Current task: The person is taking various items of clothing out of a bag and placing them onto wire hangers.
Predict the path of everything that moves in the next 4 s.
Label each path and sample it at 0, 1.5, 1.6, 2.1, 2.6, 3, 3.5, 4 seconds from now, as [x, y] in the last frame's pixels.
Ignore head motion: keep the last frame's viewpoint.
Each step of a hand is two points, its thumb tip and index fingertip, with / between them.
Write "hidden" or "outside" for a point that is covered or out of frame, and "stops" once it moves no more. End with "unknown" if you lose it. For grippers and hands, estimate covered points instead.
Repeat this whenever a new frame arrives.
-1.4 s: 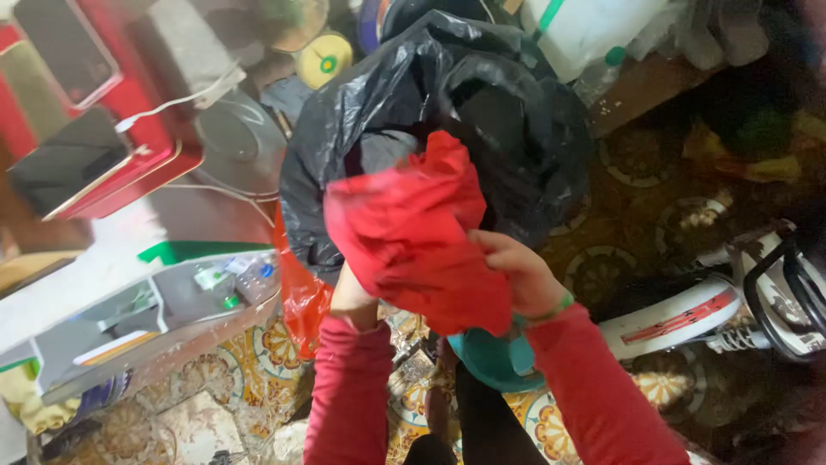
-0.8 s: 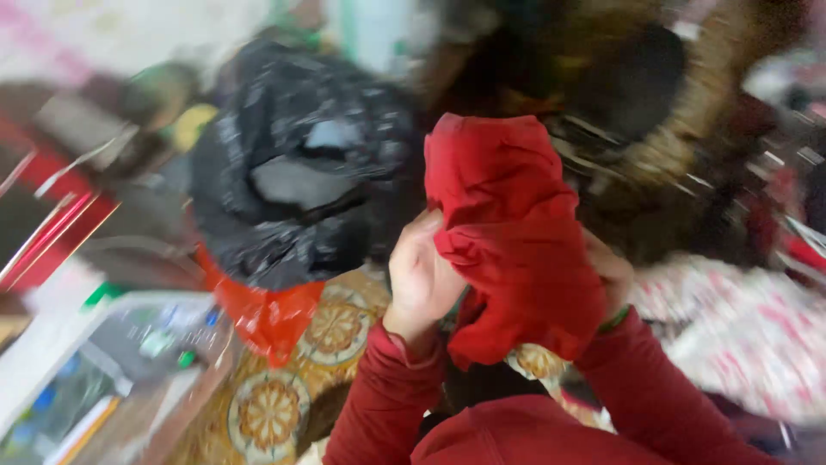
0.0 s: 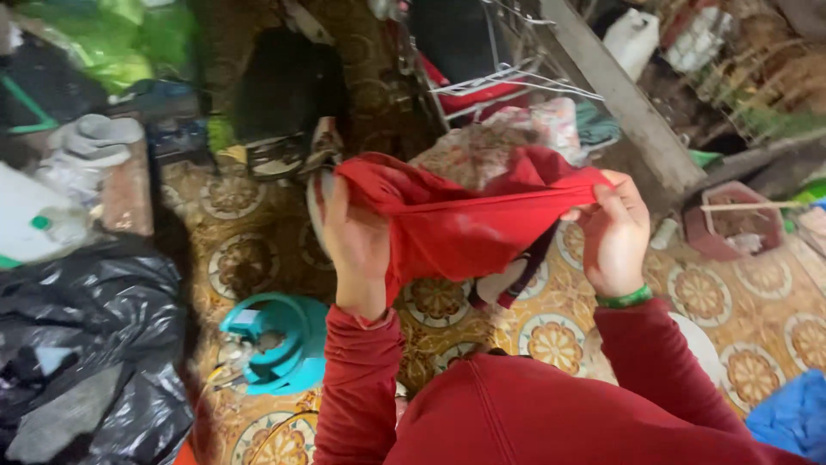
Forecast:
red printed T-shirt: [465, 217] [477, 240] [472, 244] [472, 251] [481, 234] [478, 239] [475, 243] [465, 253]
left hand: [340, 180]/[325, 158] [439, 231]/[430, 199] [415, 218]/[419, 188] [426, 241]/[431, 209] [451, 239]/[447, 204] [455, 221]/[446, 192] [455, 207]/[455, 188] [425, 208]/[434, 195]
right hand: [605, 189]/[599, 179] [515, 224]/[500, 184] [499, 246]/[500, 186] [510, 213]/[494, 200] [508, 210]/[501, 200] [529, 206]/[529, 187] [505, 230]/[501, 195] [491, 263]/[475, 232]

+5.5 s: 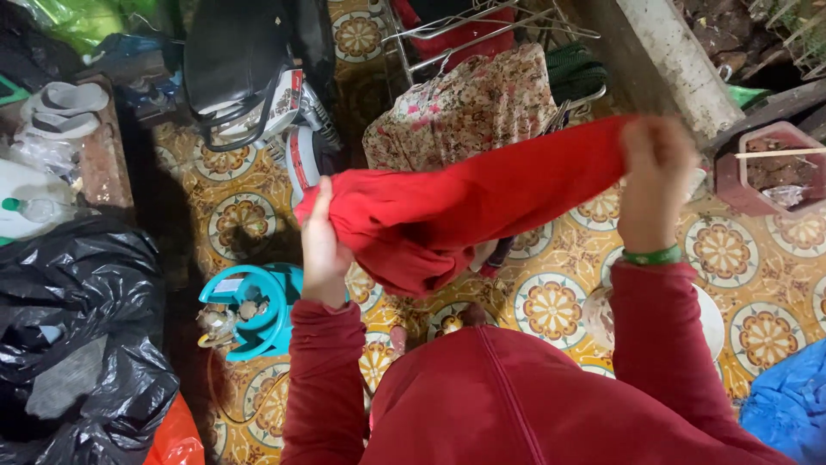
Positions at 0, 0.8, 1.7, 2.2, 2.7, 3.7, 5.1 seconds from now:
red printed T-shirt: [445, 213] [459, 231] [457, 225] [465, 220] [460, 217] [466, 205] [455, 198]
left hand: [325, 181]/[354, 177] [409, 225]/[400, 200] [436, 170]/[440, 164] [440, 218]/[435, 183] [457, 202]/[465, 177] [411, 177]/[410, 163] [414, 200]/[412, 176]
right hand: [624, 132]/[617, 134] [521, 197]/[507, 183] [504, 229]/[526, 160] [493, 195]/[481, 161] [464, 241]/[472, 154] [531, 192]/[531, 154] [486, 161]/[470, 151]

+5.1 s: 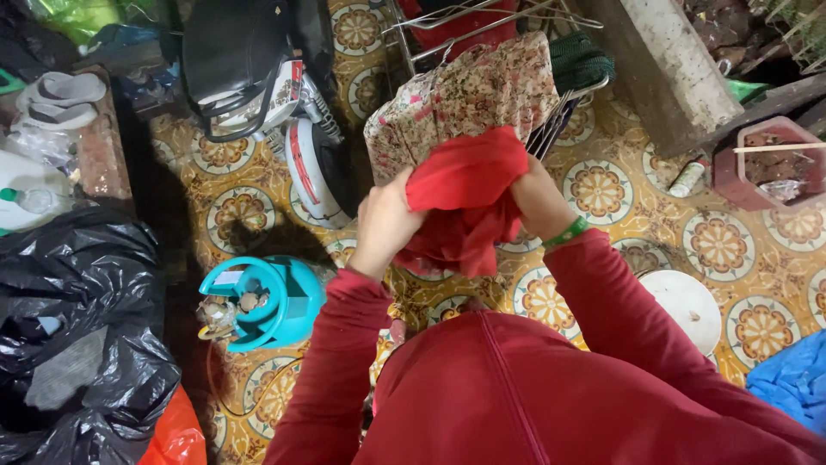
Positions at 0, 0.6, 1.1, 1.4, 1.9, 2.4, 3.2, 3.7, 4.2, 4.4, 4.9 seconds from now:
red printed T-shirt: [465, 196] [472, 211] [448, 231] [454, 220] [434, 203] [456, 222] [500, 178] [426, 231] [443, 232] [454, 233] [432, 233]
left hand: [423, 199]/[420, 174] [433, 196]/[435, 181] [425, 202]/[458, 201] [414, 183]/[412, 177] [437, 206]/[438, 171] [404, 184]/[411, 198] [472, 254]/[474, 224] [366, 189]/[379, 173] [413, 238]/[372, 183] [429, 217]/[423, 177] [346, 182]/[348, 145]
right hand: [497, 159]/[479, 148] [511, 198]/[484, 182] [500, 182]/[497, 146] [534, 177]/[524, 165] [500, 195]/[493, 195] [527, 176]/[516, 195] [574, 78]/[545, 64] [471, 244]/[468, 201] [483, 192]/[467, 173] [443, 205]/[437, 183] [522, 212]/[507, 185]

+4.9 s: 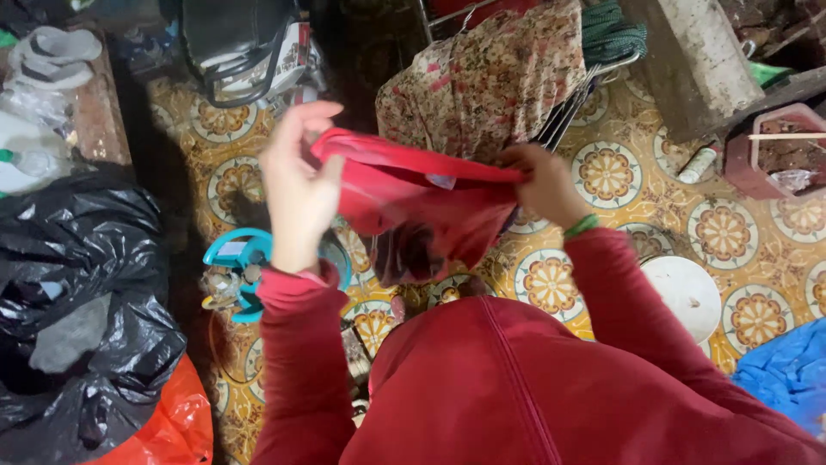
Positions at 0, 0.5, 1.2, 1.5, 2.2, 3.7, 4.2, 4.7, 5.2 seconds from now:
red printed T-shirt: [426, 207] [422, 204] [472, 95] [477, 92] [474, 144] [429, 154] [390, 279] [390, 288] [400, 230]
white wire hanger: outside outside outside outside outside hidden hidden [453, 223] [420, 252]
left hand: [334, 152]/[334, 111] [296, 167]/[304, 147] [332, 1]/outside outside [451, 76]/[452, 49] [401, 108]/[421, 78] [346, 216]/[371, 194] [366, 236]/[380, 216] [299, 181]/[300, 162]
right hand: [520, 183]/[504, 155] [546, 154]/[519, 138] [655, 10]/[626, 5] [619, 22]/outside [533, 70]/[544, 39] [708, 91]/[651, 65] [673, 63]/[653, 43] [484, 164]/[481, 189] [500, 217]/[486, 202]

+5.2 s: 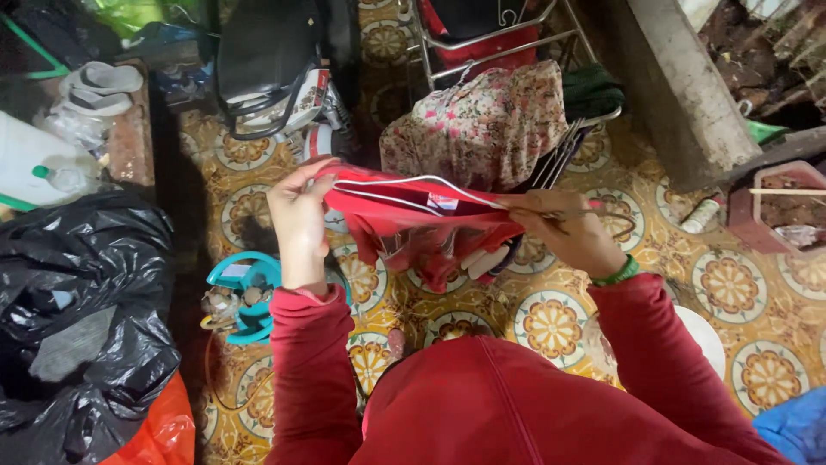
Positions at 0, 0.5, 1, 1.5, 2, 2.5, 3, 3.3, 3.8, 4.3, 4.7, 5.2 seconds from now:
red printed T-shirt: [419, 226] [392, 245] [371, 261] [318, 303] [521, 309] [692, 173] [608, 161] [620, 148] [576, 172] [603, 156] [605, 154] [310, 168]
white wire hanger: [445, 194] [416, 216] [397, 212] [355, 240] [556, 183] [578, 159] [512, 167] [525, 167] [509, 169] [527, 150] [520, 144] hidden
left hand: [329, 177]/[331, 160] [363, 187]/[362, 173] [313, 232]/[310, 217] [236, 236]/[220, 217] [446, 248]/[452, 258] [540, 237]/[546, 245] [502, 242]/[493, 248] [515, 241]/[501, 236] [540, 165]/[544, 125] [540, 162]/[555, 113] [533, 156]/[548, 106] [463, 207]/[446, 177]
right hand: [516, 215]/[504, 201] [431, 229]/[422, 213] [433, 245]/[416, 192] [485, 304]/[485, 288] [640, 207]/[652, 188] [571, 194]/[558, 180] [515, 192]/[504, 184] [531, 190]/[517, 196] [490, 205]/[492, 197] [483, 205]/[486, 185] [484, 202]/[499, 177] [470, 211]/[467, 194]

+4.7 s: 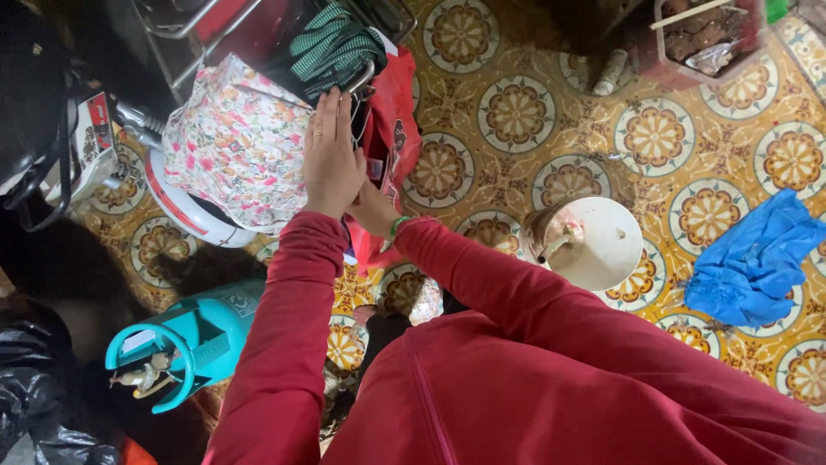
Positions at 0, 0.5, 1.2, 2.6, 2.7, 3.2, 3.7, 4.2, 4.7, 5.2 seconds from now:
red printed T-shirt: [390, 149] [271, 206] stops
white wire hanger: [365, 123] hidden hidden hidden hidden hidden hidden hidden [315, 116] [315, 116]
gray garment with elastic waistband: outside outside outside outside outside [18, 328] [112, 332] [158, 317] [213, 293] [278, 240]
left hand: [357, 148]/[344, 93] [293, 233]/[257, 210] [135, 434]/[86, 451] outside outside [75, 364]/[59, 361] [55, 346]/[53, 341] [105, 311]/[88, 285] [172, 312]/[112, 296] [232, 241]/[212, 236]
right hand: [340, 203]/[350, 168] [307, 230]/[298, 213] [121, 427]/[116, 426] outside outside outside [70, 350]/[18, 314] [157, 297]/[97, 243] [193, 263]/[171, 246] [289, 230]/[282, 186]

